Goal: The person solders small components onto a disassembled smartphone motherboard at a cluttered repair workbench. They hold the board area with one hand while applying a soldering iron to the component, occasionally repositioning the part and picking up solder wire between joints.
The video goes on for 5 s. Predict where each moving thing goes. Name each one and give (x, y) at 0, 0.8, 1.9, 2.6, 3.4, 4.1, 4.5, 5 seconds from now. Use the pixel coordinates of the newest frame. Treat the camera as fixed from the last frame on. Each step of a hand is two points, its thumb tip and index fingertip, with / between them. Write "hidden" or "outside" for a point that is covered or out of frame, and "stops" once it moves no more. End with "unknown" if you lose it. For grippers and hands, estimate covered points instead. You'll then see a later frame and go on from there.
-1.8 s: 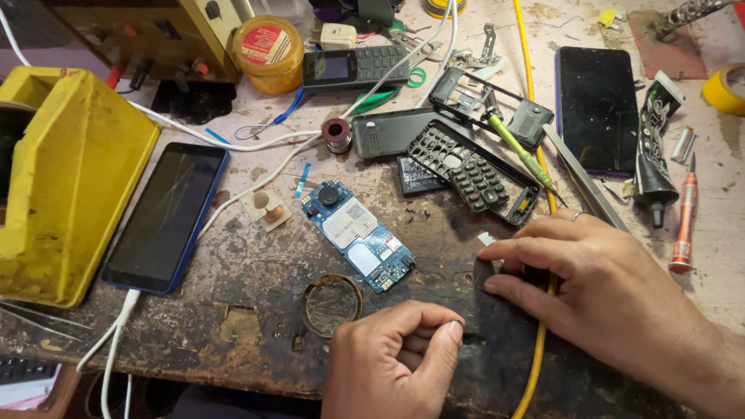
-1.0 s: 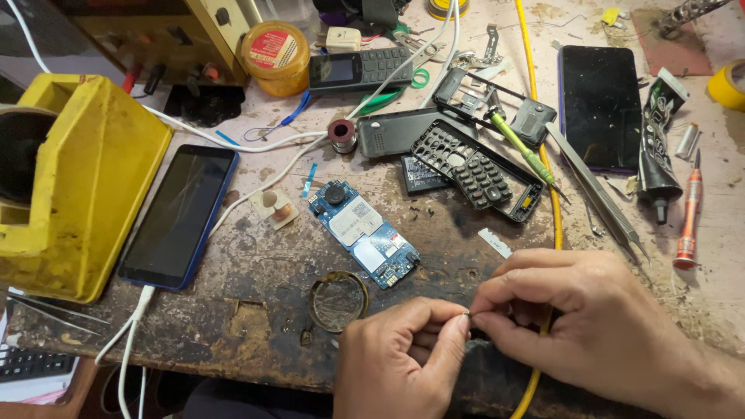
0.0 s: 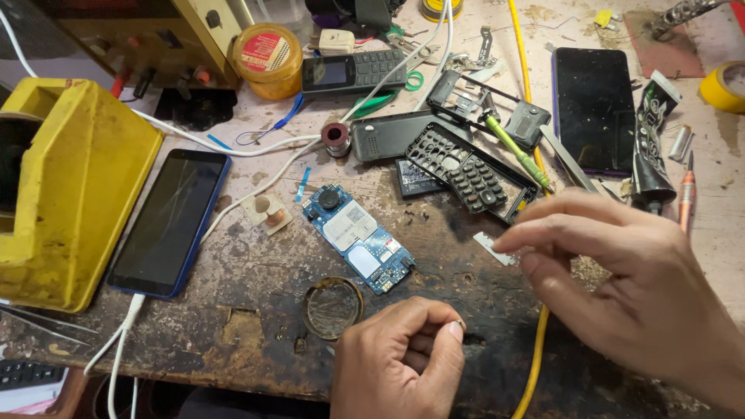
small silver connector: (462, 325) (463, 296) stops
left hand: (452, 329)/(454, 324) (457, 301)/(454, 289) (450, 314)/(443, 290) (454, 320)/(446, 299) (468, 288)/(464, 289) (465, 295)/(449, 289) (470, 285)/(459, 277) (471, 279)/(459, 268)
right hand: (532, 261)/(517, 242) (493, 284)/(483, 266) (501, 295)/(497, 272) (534, 314)/(502, 290) (543, 334)/(487, 298) (532, 320)/(490, 286) (505, 287)/(489, 259) (513, 269)/(503, 252)

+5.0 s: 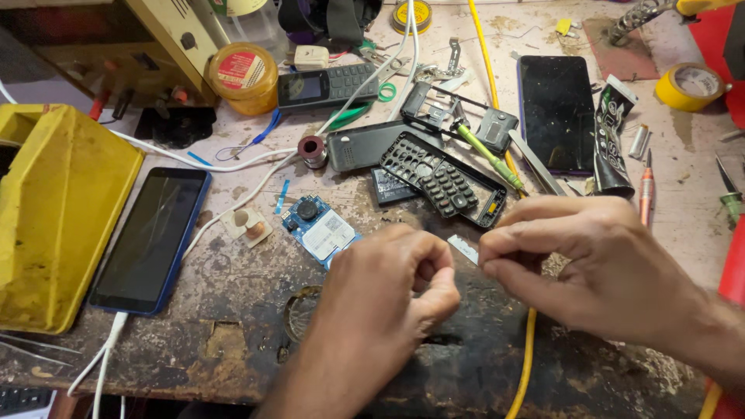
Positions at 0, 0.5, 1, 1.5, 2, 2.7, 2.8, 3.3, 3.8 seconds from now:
left hand: (452, 281)/(441, 271) (470, 268)/(462, 254) (457, 276)/(440, 252) (461, 281)/(453, 266) (472, 273)/(465, 252) (475, 291)/(463, 249) (477, 283)/(466, 251) (489, 288)/(482, 268) (471, 282)/(474, 289)
right hand: (493, 269)/(483, 253) (492, 273)/(483, 253) (492, 269)/(488, 252) (493, 272)/(488, 253) (495, 268)/(487, 253) (492, 265)/(487, 251) (499, 270)/(487, 255) (507, 283)/(490, 277) (485, 299)/(471, 287)

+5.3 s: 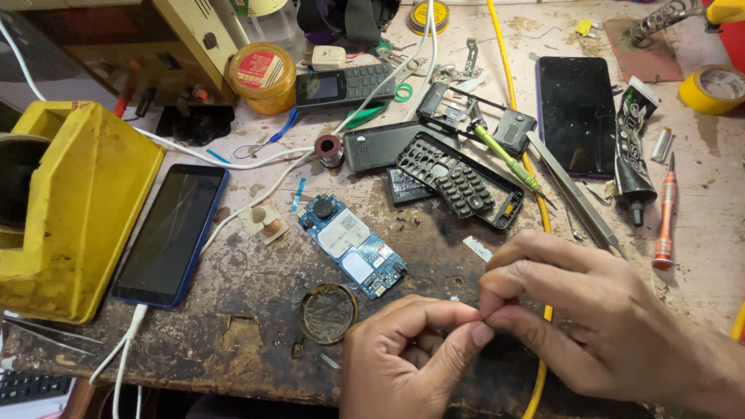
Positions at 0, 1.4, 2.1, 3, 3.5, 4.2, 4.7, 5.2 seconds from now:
yellow-handled soldering iron: (722, 10) (722, 10) (722, 10) (722, 10) (731, 12) (739, 14) (703, 233) (650, 317)
left hand: (482, 335)/(473, 325) (477, 330)/(464, 319) (450, 339)/(445, 330) (447, 328)/(443, 327) (453, 333)/(448, 325) (452, 329)/(453, 325) (454, 332)/(449, 326) (467, 352)/(464, 352)
right hand: (496, 319)/(498, 304) (493, 330)/(491, 322) (492, 294)/(487, 280) (494, 315)/(484, 299) (562, 217)/(560, 197) (720, 43)/(732, 36) (679, 240)/(702, 246) (639, 317)/(677, 317)

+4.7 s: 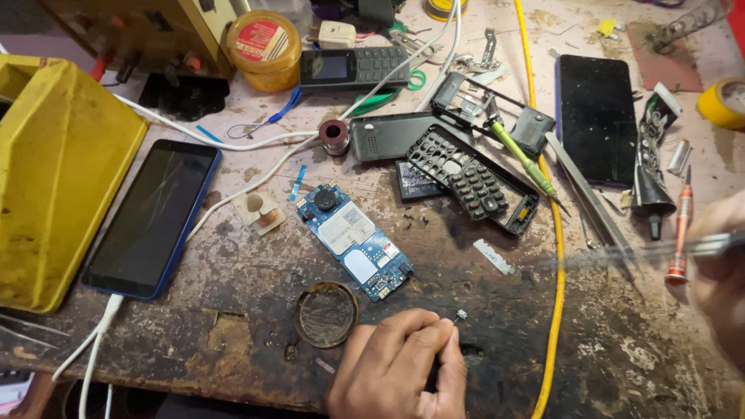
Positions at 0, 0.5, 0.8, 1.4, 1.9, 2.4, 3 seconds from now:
yellow-handled soldering iron: (704, 247) (666, 334) (521, 344) (524, 324) (487, 336) (474, 335) (699, 275)
left hand: (447, 333)/(444, 327) (460, 354)/(458, 354) (479, 355)/(472, 364) (476, 369)/(473, 370) (488, 372)/(471, 372) (486, 374)/(473, 366) (451, 338)/(444, 340)
right hand: (670, 250)/(691, 258) (630, 326)/(668, 328) (549, 338)/(534, 301) (531, 312)/(521, 310) (516, 318)/(500, 295) (524, 374)/(472, 331) (669, 252)/(673, 267)

